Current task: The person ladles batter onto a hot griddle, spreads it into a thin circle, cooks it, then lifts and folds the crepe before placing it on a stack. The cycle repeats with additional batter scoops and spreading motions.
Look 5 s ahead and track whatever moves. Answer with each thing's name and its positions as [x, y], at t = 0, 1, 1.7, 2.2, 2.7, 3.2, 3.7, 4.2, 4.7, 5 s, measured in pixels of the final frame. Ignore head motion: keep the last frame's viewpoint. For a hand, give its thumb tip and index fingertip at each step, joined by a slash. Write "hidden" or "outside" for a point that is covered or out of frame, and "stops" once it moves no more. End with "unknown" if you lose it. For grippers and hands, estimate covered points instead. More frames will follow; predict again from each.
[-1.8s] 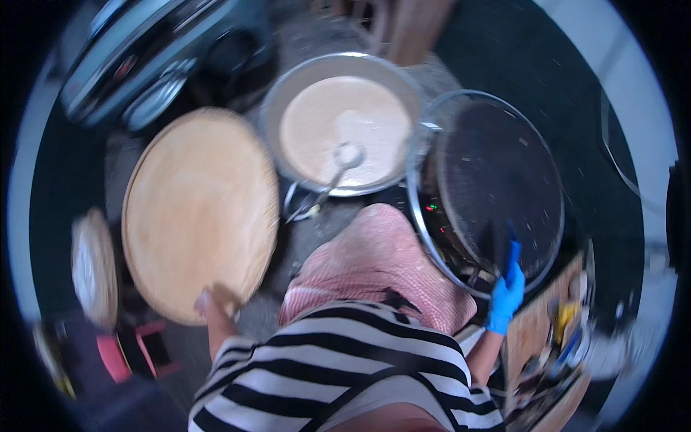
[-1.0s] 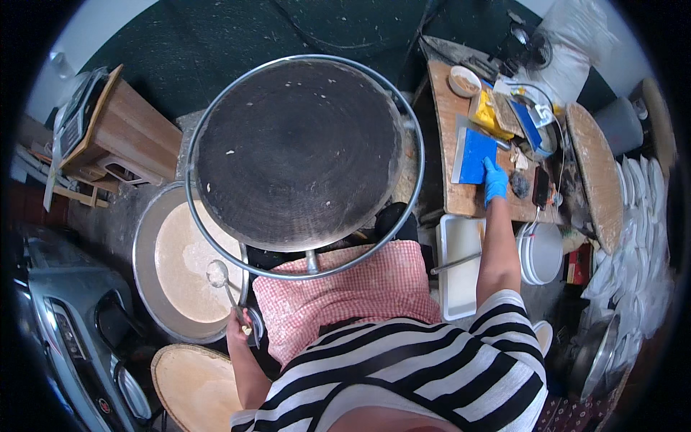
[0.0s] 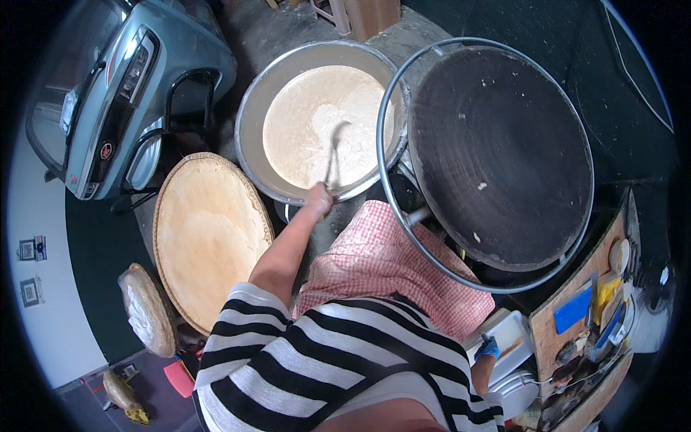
long-handled metal ladle: [330, 162] [343, 164] [333, 164] [315, 160] [397, 89] [437, 111] [406, 82] [328, 174] [324, 181] [324, 181]
wooden batter spreader with metal handle: [498, 348] [493, 365] [499, 396] [518, 354] [573, 276] [595, 235] [512, 94] [472, 117] [466, 139] [462, 136]
left hand: [331, 191]/[322, 188] [340, 190]/[339, 194] [318, 191]/[329, 190] [297, 183]/[307, 183] [362, 131]/[374, 131] [390, 170]/[395, 144] [369, 144]/[386, 137] [320, 208]/[323, 212] [360, 204]/[359, 195] [409, 212]/[405, 215]
right hand: [495, 334]/[488, 339] [477, 355]/[471, 358] [471, 352]/[463, 357] [497, 342]/[483, 347] [540, 272]/[540, 270] [559, 247]/[558, 245] [507, 122]/[514, 94] [486, 168]/[487, 140] [481, 197]/[482, 165] [471, 187]/[475, 155]

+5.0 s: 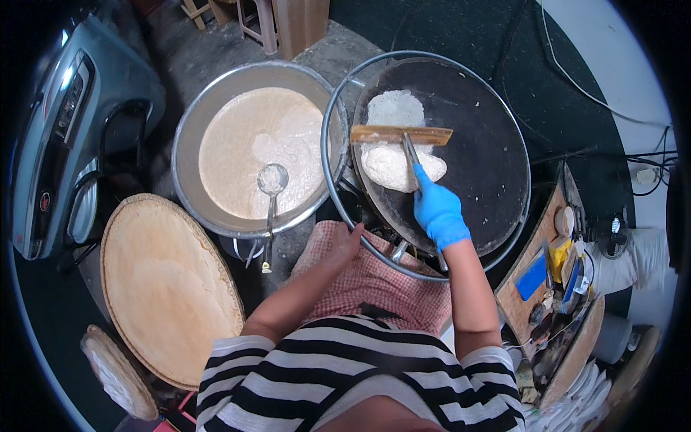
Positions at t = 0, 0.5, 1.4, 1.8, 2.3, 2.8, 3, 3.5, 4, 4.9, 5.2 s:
wooden batter spreader with metal handle: [409, 149] [413, 165] [412, 167] [409, 158] [413, 167] [422, 177] [422, 161] [414, 156] [406, 155] [411, 160] [415, 147]
left hand: [358, 226]/[354, 229] [347, 204]/[346, 208] [351, 215]/[352, 220] [334, 183]/[336, 190] [351, 215]/[351, 222] [335, 197]/[339, 204] [357, 227]/[354, 232] [336, 180]/[338, 186] [352, 223]/[349, 223] [348, 216]/[348, 224] [335, 181]/[336, 190]
right hand: [419, 193]/[418, 163] [427, 216]/[424, 186] [427, 218]/[423, 188] [422, 207]/[420, 178] [427, 218]/[423, 189] [439, 231]/[433, 198] [432, 207]/[431, 179] [427, 200]/[424, 173] [421, 203]/[416, 174] [426, 210]/[422, 179] [428, 197]/[427, 170]

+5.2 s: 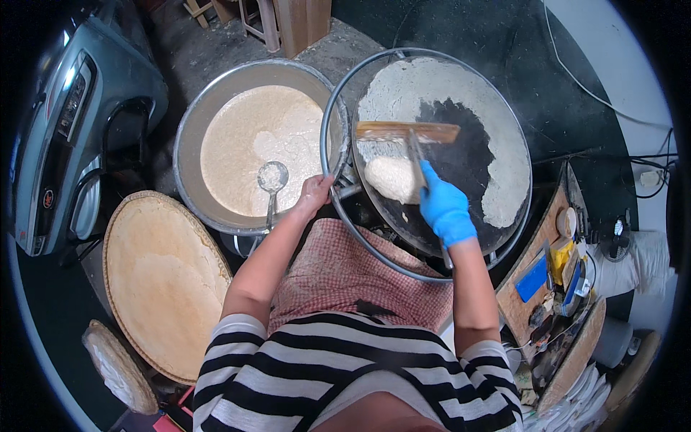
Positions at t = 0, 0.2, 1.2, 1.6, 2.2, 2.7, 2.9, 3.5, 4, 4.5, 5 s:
wooden batter spreader with metal handle: [415, 146] [415, 167] [430, 176] [420, 162] [416, 118] [442, 116] [459, 134] [456, 133] [453, 148] [458, 161] [462, 161]
left hand: [334, 179]/[336, 188] [333, 190]/[336, 198] [338, 211]/[342, 216] [345, 209]/[346, 215] [353, 231]/[353, 232] [321, 170]/[319, 169] [319, 187]/[320, 193] [350, 227]/[353, 233] [326, 178]/[329, 184] [336, 206]/[340, 211] [331, 207]/[337, 213]
right hand: [427, 196]/[426, 168] [428, 220]/[425, 190] [442, 218]/[439, 186] [438, 214]/[433, 187] [462, 145]/[450, 130] [464, 154]/[462, 136] [485, 168]/[481, 150] [471, 170]/[470, 153] [471, 189]/[470, 171] [477, 200]/[476, 180] [481, 193]/[479, 174]

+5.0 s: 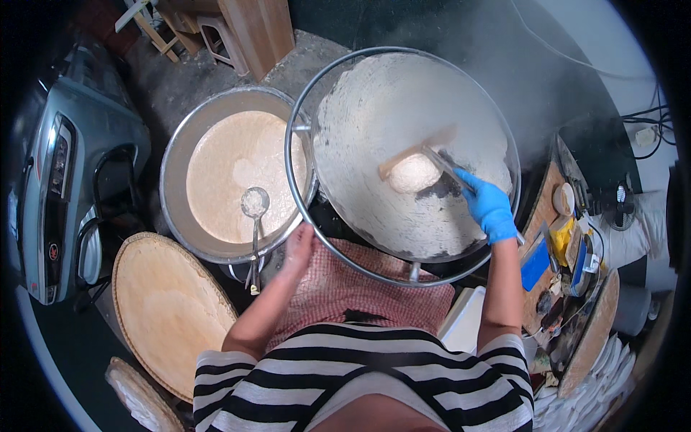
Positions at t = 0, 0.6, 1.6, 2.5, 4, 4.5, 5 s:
blue plastic scraper: [534, 265] [534, 265] [534, 265] [534, 265] [538, 278] [457, 278] [535, 241]
wooden batter spreader with metal handle: [433, 158] [384, 152] [418, 220] [290, 170] [365, 220] [409, 229] [480, 204]
left hand: [310, 226]/[317, 230] [297, 195]/[303, 204] [321, 226]/[325, 231] [326, 233]/[330, 242] [354, 263]/[370, 257] [382, 244]/[383, 266] [458, 229]/[456, 238]
right hand: [459, 188]/[453, 168] [439, 178]/[428, 162] [422, 278]/[432, 253] [340, 182]/[341, 179] [540, 285]/[534, 273] [468, 267]/[457, 255] [532, 255]/[542, 249]

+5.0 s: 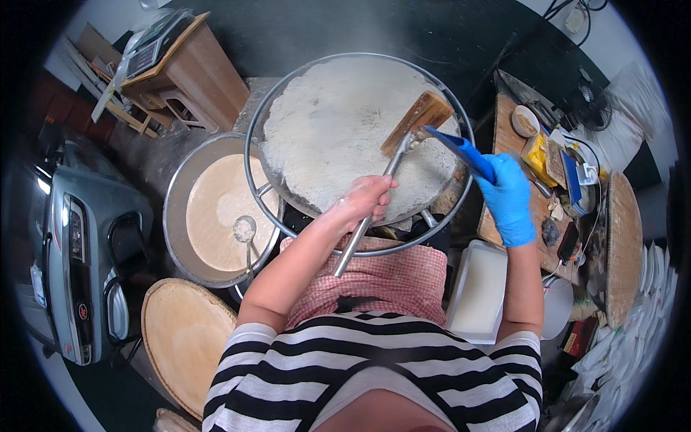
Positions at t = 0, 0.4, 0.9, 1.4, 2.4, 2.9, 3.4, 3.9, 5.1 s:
blue plastic scraper: [460, 151] [455, 156] [431, 199] [421, 203] [445, 149] [417, 234] [451, 138] [420, 226] [399, 223]
wooden batter spreader with metal handle: [403, 148] [410, 130] [314, 159] [307, 170] [284, 176] [301, 169] [288, 179] [299, 176] [284, 182]
left hand: [390, 178]/[396, 188] [398, 157]/[413, 166] [307, 198]/[324, 199] [301, 214]/[318, 213] [279, 226]/[295, 221] [295, 219]/[313, 215] [284, 227]/[301, 222] [294, 224]/[311, 220] [278, 229]/[294, 224]
right hand: [478, 172]/[485, 160] [473, 176]/[471, 168] [454, 219]/[444, 207] [445, 225]/[431, 209] [465, 160]/[457, 149] [420, 241]/[414, 229] [466, 152]/[455, 144] [424, 238]/[417, 223] [405, 241]/[399, 216]

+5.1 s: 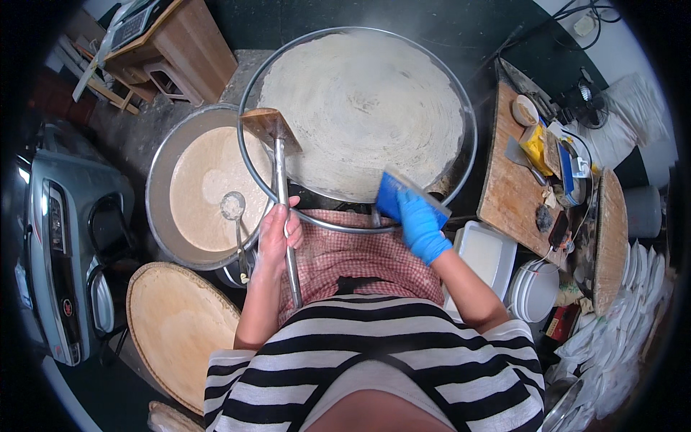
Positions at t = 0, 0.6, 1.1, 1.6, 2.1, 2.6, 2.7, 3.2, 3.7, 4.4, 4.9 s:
blue plastic scraper: [410, 201] [312, 148] [381, 195] [389, 194] [339, 176] [398, 181] [406, 190] [435, 237] [469, 281] [469, 275] [477, 248]
wooden batter spreader with metal handle: [280, 154] [240, 173] [253, 170] [261, 170] [258, 174] [265, 168] [276, 151] [452, 168] [477, 256] [477, 256] hidden
left hand: [279, 205]/[296, 200] [248, 224]/[263, 215] [258, 220]/[274, 212] [265, 220]/[280, 213] [256, 226]/[275, 217] [262, 220]/[282, 210] [275, 208]/[293, 195] [416, 234]/[421, 228] [252, 424]/[298, 417] outside outside
right hand: [406, 219]/[401, 193] [320, 148]/[309, 146] [390, 204]/[375, 194] [384, 207]/[374, 185] [339, 189]/[326, 172] [406, 204]/[405, 189] [419, 198]/[414, 187] [454, 250]/[444, 238] [474, 286]/[464, 281] [473, 279]/[461, 274] [481, 258]/[472, 249]

